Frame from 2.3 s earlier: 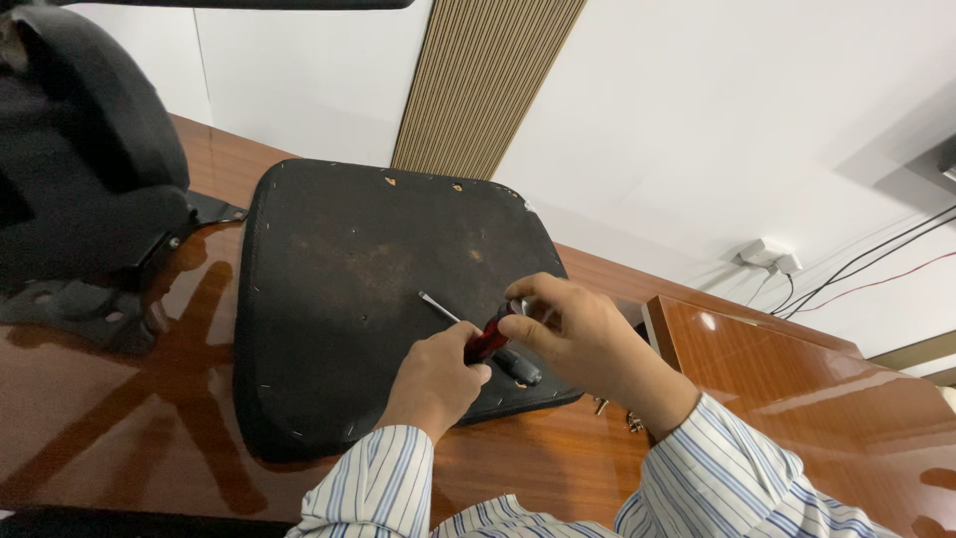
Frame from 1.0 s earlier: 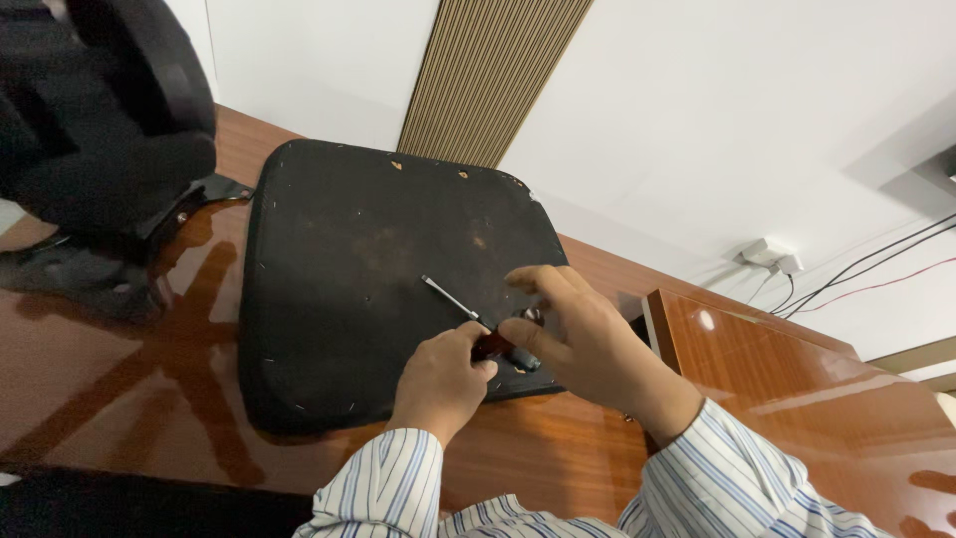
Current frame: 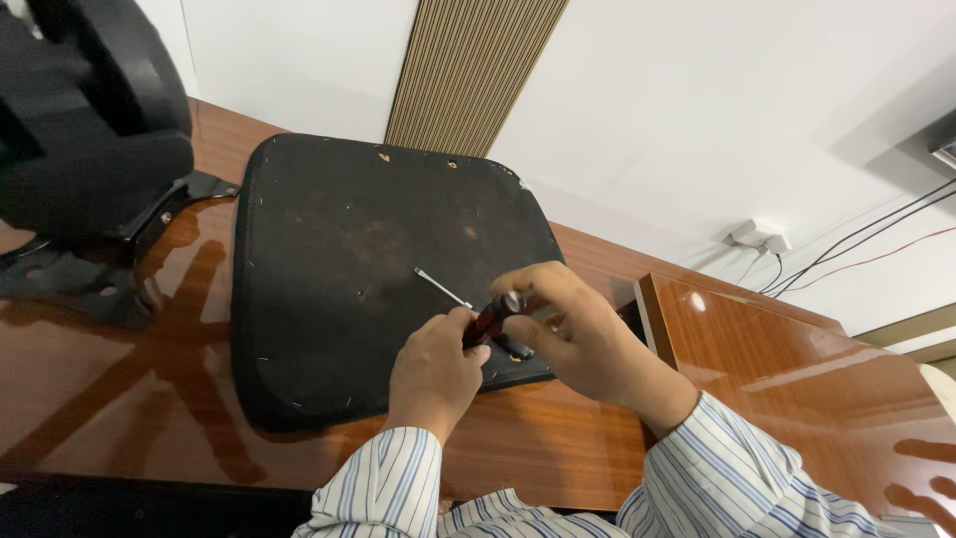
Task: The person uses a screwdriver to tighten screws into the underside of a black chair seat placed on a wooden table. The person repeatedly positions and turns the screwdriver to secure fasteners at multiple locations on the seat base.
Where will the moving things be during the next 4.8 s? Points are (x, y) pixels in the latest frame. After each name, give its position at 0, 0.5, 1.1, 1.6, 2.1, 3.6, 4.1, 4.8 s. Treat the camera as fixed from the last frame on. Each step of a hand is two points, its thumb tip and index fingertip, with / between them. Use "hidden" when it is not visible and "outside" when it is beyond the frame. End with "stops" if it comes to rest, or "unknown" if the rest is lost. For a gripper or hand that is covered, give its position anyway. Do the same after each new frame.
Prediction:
red-handled screwdriver: (487, 321) (491, 324) (494, 328) (496, 333) stops
left hand: (485, 344)/(476, 330) (495, 348)/(479, 338) (496, 355)/(485, 345) (486, 352)/(484, 335) (488, 350)/(483, 333) (490, 349)/(480, 333) (493, 356)/(484, 342) (496, 364)/(487, 354)
right hand: (507, 330)/(498, 295) (517, 321)/(497, 306) (512, 334)/(507, 310) (517, 336)/(501, 319) (516, 335)/(499, 317) (532, 337)/(518, 335) (516, 329)/(510, 312) (493, 348)/(486, 310)

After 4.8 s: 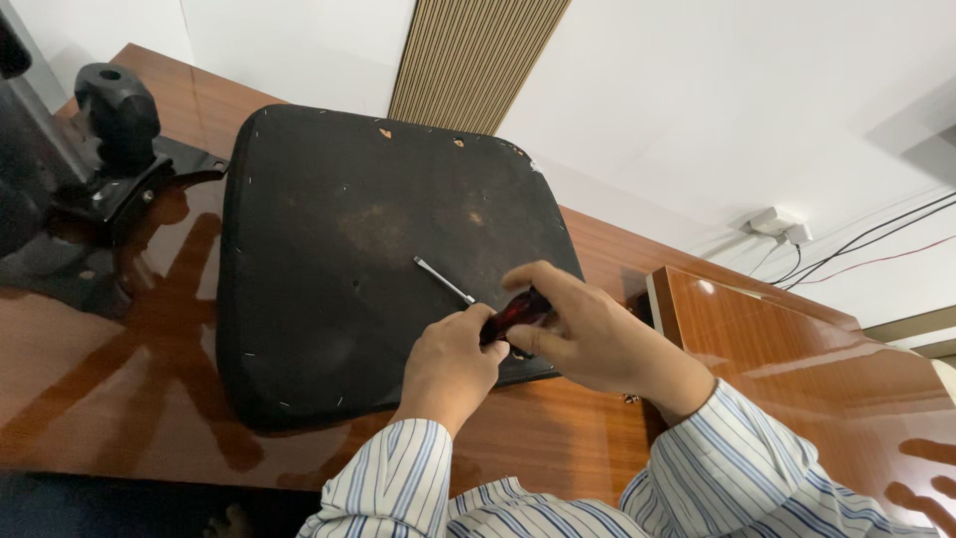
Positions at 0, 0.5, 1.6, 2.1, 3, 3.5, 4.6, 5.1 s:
red-handled screwdriver: (509, 317) (512, 317) (502, 329) (503, 321) (512, 311) (490, 317) (496, 315) (496, 326)
left hand: (504, 343)/(494, 333) (486, 345)/(479, 335) (493, 337)/(495, 329) (467, 343)/(463, 322) (443, 351)/(421, 315) (470, 330)/(467, 324) (500, 333)/(491, 322) (499, 347)/(485, 334)
right hand: (504, 328)/(498, 289) (516, 332)/(519, 289) (494, 352)/(473, 323) (525, 330)/(508, 316) (549, 327)/(539, 326) (500, 297)/(518, 298) (515, 306)/(512, 301) (510, 320)/(500, 303)

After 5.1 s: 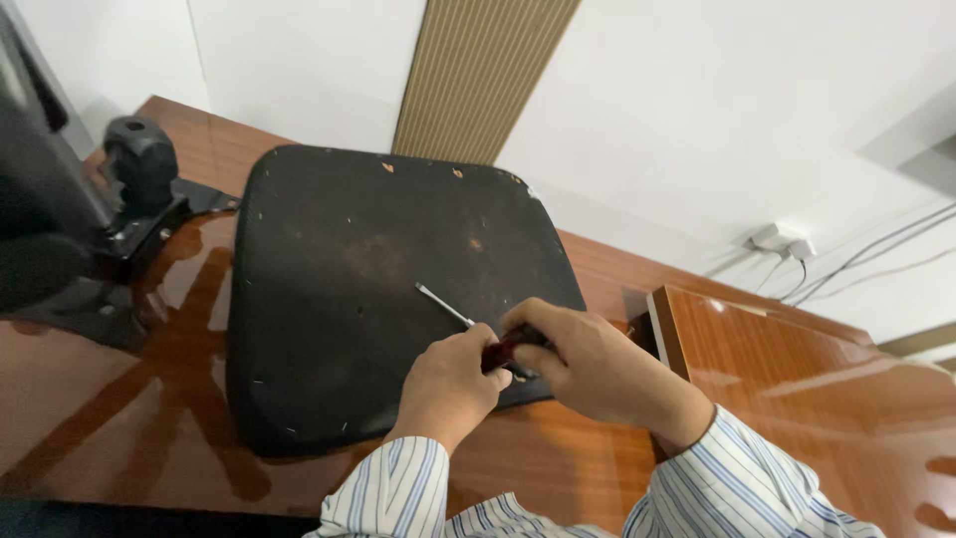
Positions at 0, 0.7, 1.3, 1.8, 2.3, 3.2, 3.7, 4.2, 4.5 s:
red-handled screwdriver: (500, 353) (508, 356) (486, 337) (493, 330) (493, 340) (498, 347) (504, 342) (494, 343) (503, 347)
left hand: (505, 373)/(491, 361) (490, 373)/(486, 372) (496, 349)/(483, 338) (501, 343)/(482, 344) (497, 350)/(491, 327) (509, 366)/(491, 351) (503, 361)/(499, 352) stops
right hand: (513, 347)/(504, 331) (501, 353)/(508, 321) (502, 355)/(485, 326) (510, 337)/(493, 315) (511, 344)/(495, 342) (501, 325)/(514, 329) (511, 364)/(511, 330) (509, 355)/(504, 339) (513, 345)/(517, 339)

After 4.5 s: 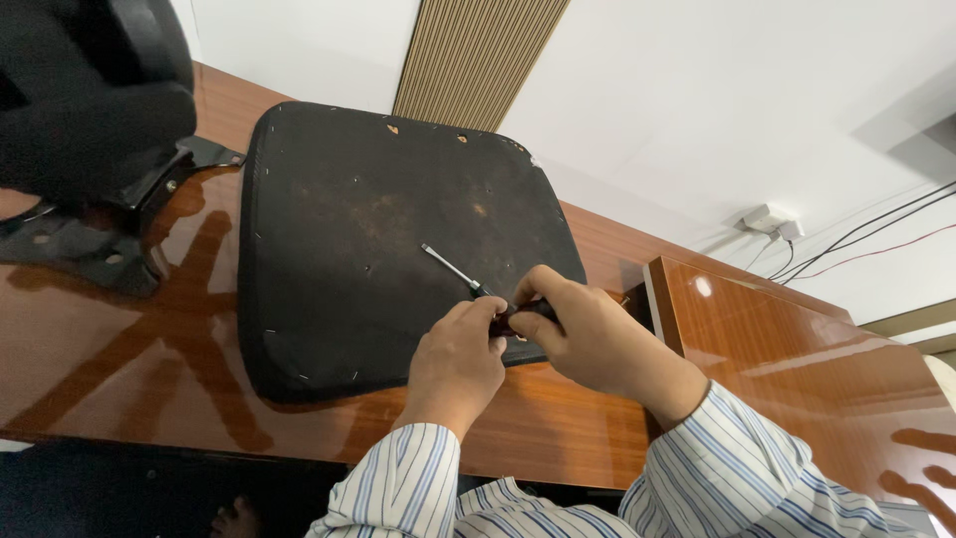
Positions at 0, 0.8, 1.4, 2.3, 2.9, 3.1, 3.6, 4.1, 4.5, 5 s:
red-handled screwdriver: (506, 321) (506, 328) (510, 338) (502, 324) (498, 327) (506, 317) (491, 331) (536, 304) (578, 311) (576, 341)
left hand: (505, 337)/(502, 319) (514, 345)/(494, 341) (520, 362)/(500, 352) (511, 344)/(504, 334) (502, 344)/(501, 332) (500, 337)/(495, 329) (496, 342)/(490, 335) (476, 356)/(455, 315) (468, 364)/(451, 338) (481, 401)/(463, 337)
right hand: (518, 320)/(521, 313) (514, 342)/(511, 326) (527, 337)/(510, 326) (524, 325)/(525, 312) (510, 328)/(508, 326) (509, 329)/(511, 299) (527, 347)/(508, 332) (568, 310)/(566, 293) (615, 321)/(614, 310) (605, 366)/(622, 356)

